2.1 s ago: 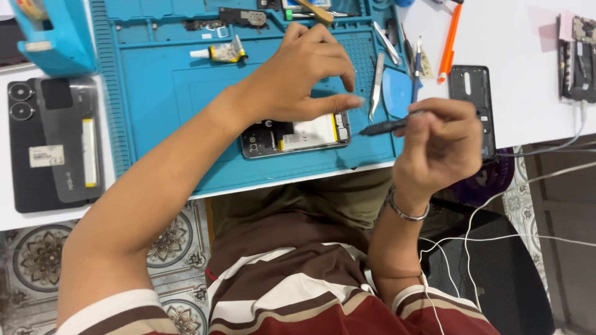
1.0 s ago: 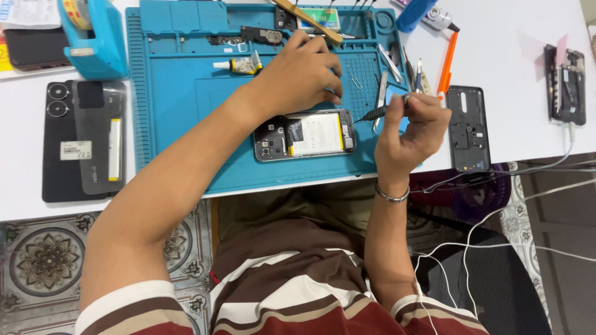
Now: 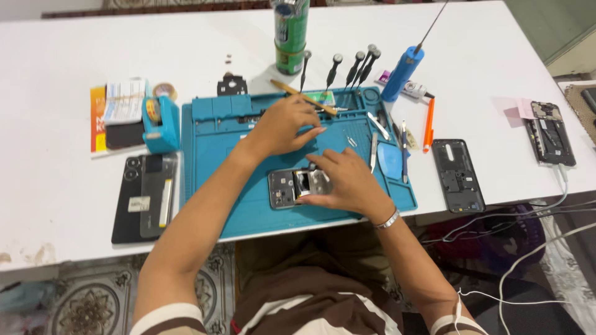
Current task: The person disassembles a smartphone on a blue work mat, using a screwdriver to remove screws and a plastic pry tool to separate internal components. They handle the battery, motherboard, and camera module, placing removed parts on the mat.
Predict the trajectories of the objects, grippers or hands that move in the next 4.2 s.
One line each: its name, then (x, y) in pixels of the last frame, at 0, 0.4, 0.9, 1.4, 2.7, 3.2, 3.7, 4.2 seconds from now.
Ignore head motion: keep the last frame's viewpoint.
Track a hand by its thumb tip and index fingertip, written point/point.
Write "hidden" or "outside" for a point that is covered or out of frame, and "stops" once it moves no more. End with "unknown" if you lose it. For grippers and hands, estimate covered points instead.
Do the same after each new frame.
black precision screwdriver: (312, 168) (303, 170) (302, 121) (322, 120) (271, 150) hidden hidden hidden
left hand: (321, 133)/(315, 129) (319, 130)/(308, 126) (304, 132)/(312, 117) (300, 99)/(297, 96) (303, 109)/(293, 110) (297, 111)/(289, 109) (293, 112)/(286, 111) (293, 116)/(287, 112)
right hand: (302, 204)/(309, 158) (294, 198)/(301, 167) (292, 128)/(294, 128) (313, 114)/(320, 113) (266, 166)/(275, 157) (268, 168)/(278, 155) (264, 162)/(271, 161) (265, 166)/(256, 161)

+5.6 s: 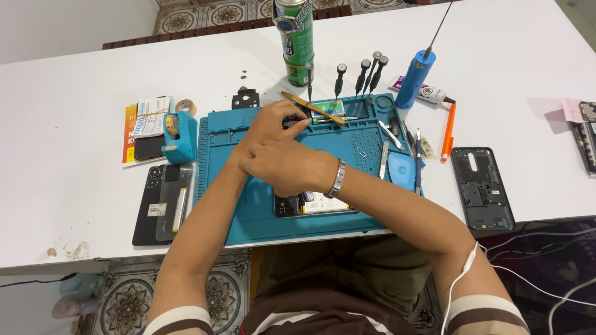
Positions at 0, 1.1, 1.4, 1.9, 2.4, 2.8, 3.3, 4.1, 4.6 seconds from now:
black precision screwdriver: hidden hidden hidden hidden (276, 164) (282, 160) (279, 163) (280, 162) (315, 122)
left hand: (309, 126)/(304, 120) (309, 127)/(303, 120) (309, 126)/(304, 121) (308, 127)/(304, 122) (309, 126)/(307, 120) (305, 123)/(308, 116) (302, 123)/(308, 117) (303, 123)/(308, 117) (311, 134)/(315, 127)
right hand: (279, 175)/(255, 169) (273, 173)/(279, 167) (276, 173)/(279, 174) (266, 189)/(277, 173) (282, 177)/(276, 172) (284, 173)/(281, 167) (280, 174)/(280, 172) (279, 174)/(281, 172) (316, 134)/(326, 130)

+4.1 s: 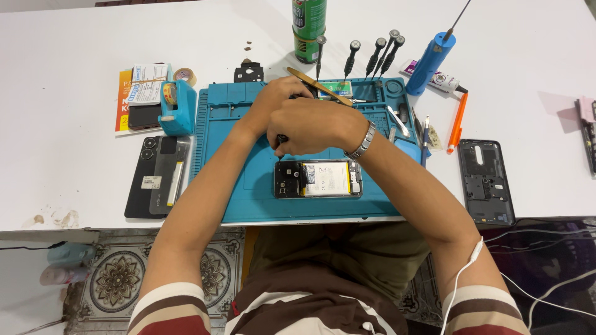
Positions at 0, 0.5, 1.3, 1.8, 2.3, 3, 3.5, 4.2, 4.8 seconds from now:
black precision screwdriver: (281, 142) (321, 103) (313, 112) (296, 138) (287, 145) hidden hidden hidden hidden
left hand: (306, 104)/(312, 98) (314, 116)/(319, 109) (336, 150)/(338, 141) (318, 130)/(319, 104) (321, 125)/(320, 114) (320, 129)/(317, 115) (320, 124)/(319, 113) (322, 132)/(317, 117) (317, 132)/(313, 116)
right hand: (279, 155)/(281, 153) (320, 115)/(331, 113) (321, 122)/(335, 119) (302, 141)/(306, 138) (298, 151)/(300, 149) (297, 145)/(299, 132) (298, 148)/(290, 138) (293, 149)/(298, 133) (304, 162)/(295, 146)

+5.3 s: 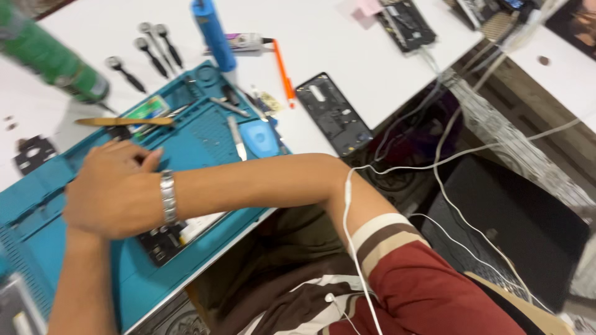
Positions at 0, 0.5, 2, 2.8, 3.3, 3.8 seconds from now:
left hand: (163, 164)/(149, 161) (155, 159)/(142, 165) (156, 160)/(152, 156) (149, 152)/(142, 141) (156, 149)/(148, 138) (169, 148)/(152, 141)
right hand: (129, 207)/(110, 203) (120, 177)/(114, 169) (97, 135)/(106, 131) (100, 187)/(89, 182) (156, 201)/(137, 193) (169, 180)/(170, 176)

